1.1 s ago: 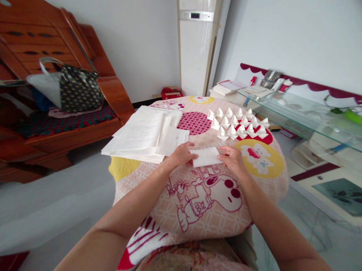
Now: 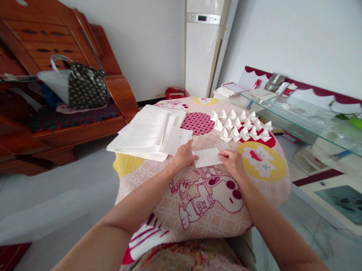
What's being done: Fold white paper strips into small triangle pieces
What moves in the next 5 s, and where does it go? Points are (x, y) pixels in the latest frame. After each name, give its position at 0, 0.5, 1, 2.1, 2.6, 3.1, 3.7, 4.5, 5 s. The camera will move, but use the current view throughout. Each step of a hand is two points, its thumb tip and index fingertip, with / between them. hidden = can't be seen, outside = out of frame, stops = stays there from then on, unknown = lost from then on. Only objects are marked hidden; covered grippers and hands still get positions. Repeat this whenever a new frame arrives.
left hand: (197, 158)/(193, 141) (196, 157)/(194, 143) (198, 159)/(209, 157) (204, 165)/(213, 158) (204, 165)/(211, 160) (204, 165)/(211, 158) (200, 167)/(203, 173) (199, 154)/(201, 150) (203, 156)/(202, 153)
right hand: (219, 156)/(216, 156) (220, 157)/(216, 158) (219, 156)/(216, 158) (215, 159)/(212, 161) (213, 165)/(212, 167) (228, 158)/(225, 159) (216, 161)/(213, 161) (217, 162)/(214, 162) (217, 154)/(217, 146)

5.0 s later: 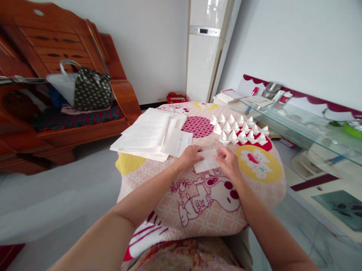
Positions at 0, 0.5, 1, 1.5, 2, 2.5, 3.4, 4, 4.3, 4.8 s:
left hand: (202, 158)/(202, 154) (209, 157)/(208, 154) (198, 160)/(201, 146) (207, 181)/(213, 172) (206, 173)/(208, 174) (204, 158)/(202, 161) (196, 157)/(196, 147) (196, 157)/(197, 146) (198, 157)/(208, 156) (199, 161)/(210, 160)
right hand: (216, 156)/(216, 148) (218, 155)/(220, 143) (214, 161)/(214, 147) (214, 163)/(210, 163) (219, 167)/(213, 167) (214, 161)/(217, 169) (214, 158)/(212, 165) (214, 159)/(213, 166) (213, 159)/(213, 166) (215, 161)/(217, 166)

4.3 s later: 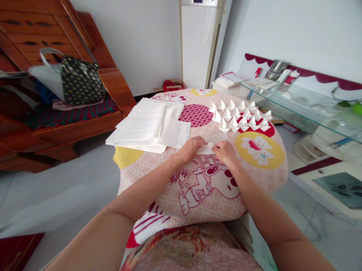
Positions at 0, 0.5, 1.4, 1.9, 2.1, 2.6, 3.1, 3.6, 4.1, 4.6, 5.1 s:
small white folding paper: (206, 149) (208, 148) (208, 149) (208, 148) (208, 149) (208, 147) (206, 149) (202, 149) (203, 150) (201, 137) (201, 133)
left hand: (197, 147)/(208, 145) (199, 151)/(210, 150) (203, 151)/(210, 151) (203, 152)/(210, 151) (204, 152)/(210, 151) (202, 152)/(211, 154) (196, 156)/(200, 161) (189, 151)/(189, 153) (188, 126)/(190, 121) (194, 123)/(196, 121) (194, 131)/(197, 124)
right hand: (213, 148)/(213, 155) (215, 150)/(217, 155) (212, 152)/(213, 154) (210, 154)/(210, 155) (215, 155)/(215, 155) (212, 152)/(210, 151) (213, 153)/(211, 151) (213, 152)/(210, 152) (213, 153)/(209, 147) (208, 138)/(212, 140) (208, 129)/(211, 137)

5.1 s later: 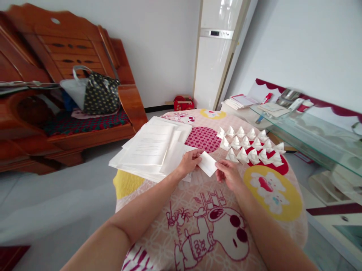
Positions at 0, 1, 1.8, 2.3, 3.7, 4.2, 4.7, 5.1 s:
small white folding paper: (208, 163) (211, 162) (211, 170) (213, 171) (213, 169) stops
left hand: (201, 159)/(204, 151) (206, 159)/(208, 154) (197, 172)/(204, 176) (201, 175)/(206, 182) (204, 168)/(205, 169) stops
right hand: (216, 162)/(218, 169) (220, 162)/(217, 170) (219, 174)/(215, 168) (221, 176)/(218, 173) (217, 184)/(217, 191) (216, 184)/(216, 189) unknown

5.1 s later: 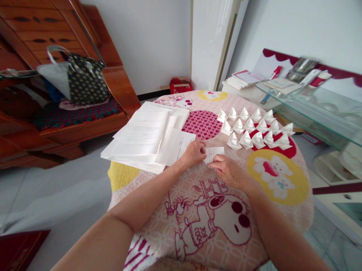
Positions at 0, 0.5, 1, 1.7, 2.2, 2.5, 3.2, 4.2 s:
left hand: (203, 154)/(203, 156) (202, 154)/(203, 155) (202, 154)/(203, 155) (203, 155)/(203, 156) (198, 152)/(197, 153) (202, 156)/(204, 148) (199, 151)/(206, 150) (202, 157)/(207, 158)

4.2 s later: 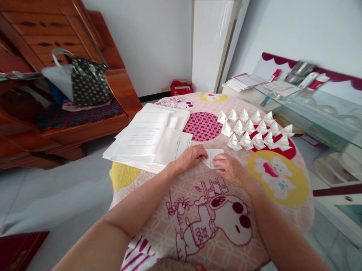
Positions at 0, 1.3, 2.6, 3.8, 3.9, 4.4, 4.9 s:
left hand: (202, 157)/(207, 159) (202, 168)/(209, 173) (200, 170)/(211, 167) (203, 174)/(210, 171) stops

